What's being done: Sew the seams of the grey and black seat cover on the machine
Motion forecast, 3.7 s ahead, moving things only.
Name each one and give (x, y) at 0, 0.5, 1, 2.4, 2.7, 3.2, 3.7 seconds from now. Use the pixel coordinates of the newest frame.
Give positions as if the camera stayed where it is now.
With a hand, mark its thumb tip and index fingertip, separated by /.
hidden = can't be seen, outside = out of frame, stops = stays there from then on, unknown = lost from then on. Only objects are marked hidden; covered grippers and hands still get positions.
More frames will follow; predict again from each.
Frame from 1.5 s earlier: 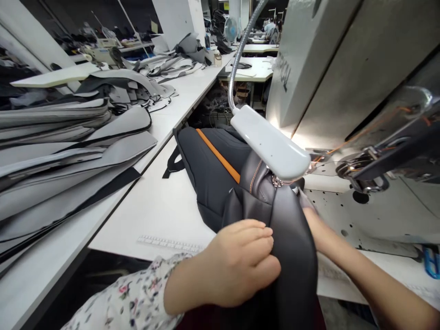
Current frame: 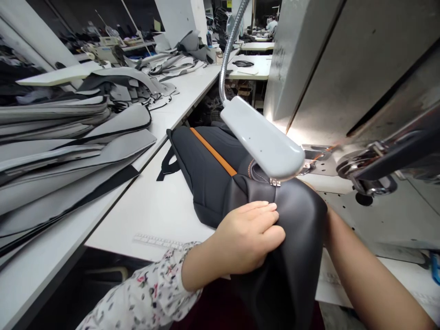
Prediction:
grey and black seat cover with orange stripe: (246, 192) (243, 185) (237, 182) (243, 191) (240, 189) (241, 187) (237, 178)
left hand: (270, 231)/(272, 240) (266, 212)/(275, 219) (269, 213)/(277, 220) (266, 250)/(269, 250) (255, 229)/(259, 232) (270, 233)/(257, 238) (256, 214)/(272, 216)

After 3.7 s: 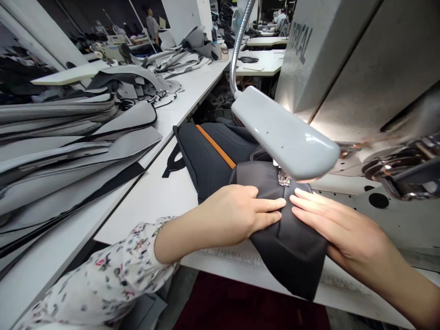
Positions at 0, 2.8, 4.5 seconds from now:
grey and black seat cover with orange stripe: (244, 177) (238, 167) (223, 197)
left hand: (265, 216)/(281, 217) (283, 204)/(282, 207) (275, 213)/(275, 199)
right hand: (319, 223)/(293, 214) (326, 221)/(300, 217) (247, 291)/(238, 262)

